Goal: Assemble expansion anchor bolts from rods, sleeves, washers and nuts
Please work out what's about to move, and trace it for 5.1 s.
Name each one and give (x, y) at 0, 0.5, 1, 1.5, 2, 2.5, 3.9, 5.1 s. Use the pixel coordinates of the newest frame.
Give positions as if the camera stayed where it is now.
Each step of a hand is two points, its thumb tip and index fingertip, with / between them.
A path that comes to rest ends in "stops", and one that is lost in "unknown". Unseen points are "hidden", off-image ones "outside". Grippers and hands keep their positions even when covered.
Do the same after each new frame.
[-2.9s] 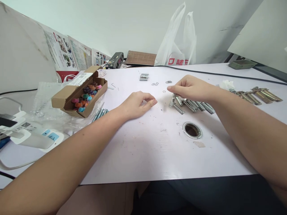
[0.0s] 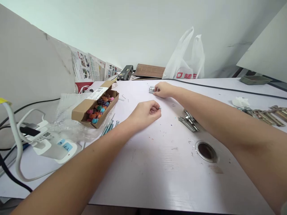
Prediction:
silver expansion sleeve: (152, 92) (167, 105) (162, 105) (160, 113) (161, 114) (161, 113) (161, 114) hidden
small metal washer: (174, 105) (174, 105) (174, 105) (174, 105) (174, 105) (173, 106) (177, 96) (160, 109)
left hand: (160, 112)/(160, 112) (162, 116)/(161, 116) (162, 118)/(161, 117) (160, 119)/(160, 118) (164, 115)/(161, 116) (164, 117)/(160, 117) (164, 117)/(160, 117) (163, 117)/(162, 117)
right hand: (154, 95)/(155, 94) (170, 103)/(168, 102) (165, 103)/(163, 103) (161, 111)/(157, 112) (175, 98)/(175, 99) (174, 107)/(176, 107) (177, 96)/(181, 96) (154, 112)/(162, 111)

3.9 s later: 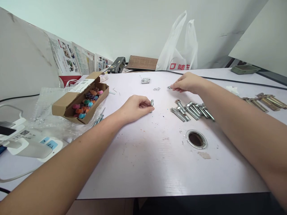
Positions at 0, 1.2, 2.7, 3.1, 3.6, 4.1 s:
small metal washer: (169, 88) (150, 100) (152, 103) (152, 104) hidden hidden
silver hex nut: hidden hidden (183, 89) (158, 94) (149, 102) hidden
right hand: (170, 88)/(173, 88) (144, 104)/(153, 103) (183, 91)/(186, 91) (160, 97)/(160, 96) (154, 104)/(150, 108) (149, 104)/(166, 107)

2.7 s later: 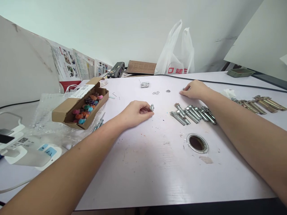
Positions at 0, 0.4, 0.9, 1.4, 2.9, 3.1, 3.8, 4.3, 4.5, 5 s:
silver threaded rod: (152, 109) (152, 109) hidden hidden (154, 111) (154, 110) (178, 121) (175, 121) stops
silver expansion sleeve: (152, 110) (152, 111) hidden hidden hidden hidden (180, 123) (175, 124) stops
silver hex nut: (182, 93) (158, 98) (149, 107) hidden hidden (154, 107) (164, 112) (171, 115) stops
silver threaded rod: hidden hidden hidden hidden (115, 121) (115, 121) (115, 121) (135, 114) (143, 111) (153, 110)
left hand: (155, 114)/(152, 115) (155, 114)/(152, 115) (154, 113)/(153, 115) (154, 113)/(147, 116) (152, 115)/(151, 118) (153, 114)/(151, 117) (120, 112)/(119, 112) unknown
right hand: (182, 94)/(185, 94) (160, 101)/(160, 100) (154, 108)/(150, 112) (149, 108)/(165, 111) (158, 104)/(167, 112) (156, 104)/(167, 113) (161, 115)/(179, 113) (162, 102)/(174, 105) (150, 125)/(155, 118) (153, 105)/(168, 110)

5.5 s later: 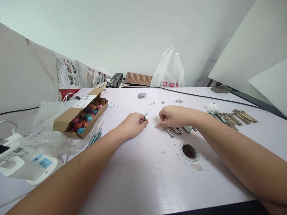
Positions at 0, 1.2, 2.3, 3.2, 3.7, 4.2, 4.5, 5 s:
silver expansion sleeve: (142, 97) (151, 108) (146, 120) stops
flat metal washer: hidden hidden (164, 104) (163, 104) (144, 114) (146, 117) stops
right hand: (159, 127)/(168, 125) (152, 107)/(154, 109) (161, 101)/(162, 103) (165, 104)/(166, 104) (145, 114)/(145, 115) (155, 105)/(156, 107) (156, 104)/(155, 102) (155, 104)/(158, 106)

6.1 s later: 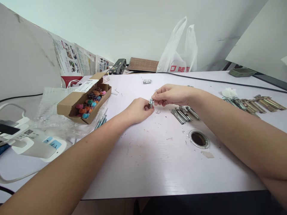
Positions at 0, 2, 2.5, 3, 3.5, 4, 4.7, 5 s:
silver hex nut: hidden hidden (194, 87) (153, 99) (152, 100) stops
right hand: (151, 99)/(158, 104) (188, 88)/(192, 84) (194, 87)/(194, 88) (158, 101)/(150, 102) (152, 106)/(155, 104) (153, 105)/(164, 107) (158, 85)/(155, 97) (160, 83)/(155, 99)

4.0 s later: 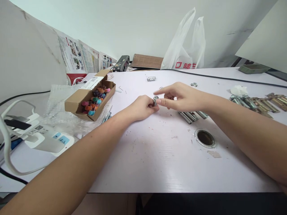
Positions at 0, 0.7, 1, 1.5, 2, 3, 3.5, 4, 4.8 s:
silver threaded rod: (155, 102) (154, 101) (154, 102) (156, 103) (169, 112) (180, 121) stops
silver expansion sleeve: (155, 103) (154, 103) (154, 104) (155, 105) (169, 115) (181, 122) stops
flat metal washer: (156, 100) (154, 100) (154, 100) (157, 102) (168, 110) (177, 114) (177, 114) (177, 114) hidden
silver hex nut: (156, 98) (154, 98) (154, 98) (158, 101) (168, 109) (176, 113) (176, 113) (176, 113) hidden
silver threaded rod: hidden hidden hidden hidden (107, 126) (107, 126) (129, 125) (130, 129) (132, 135)
silver expansion sleeve: hidden hidden hidden hidden (152, 80) (152, 80) (152, 80) (149, 80) (152, 95)
left hand: (160, 109)/(153, 113) (159, 108)/(154, 112) (159, 108)/(154, 112) (160, 108)/(156, 112) (178, 116)/(161, 120) (114, 122)/(108, 116) (128, 123)/(131, 118) (148, 106)/(147, 108) (153, 111)/(152, 113)
right hand: (158, 103)/(169, 105) (164, 82)/(160, 95) (166, 80)/(160, 97) (169, 77)/(169, 95) (181, 62)/(194, 78) (174, 77)/(175, 86) (177, 87)/(179, 87) (150, 83)/(149, 79) (150, 88)/(152, 96)

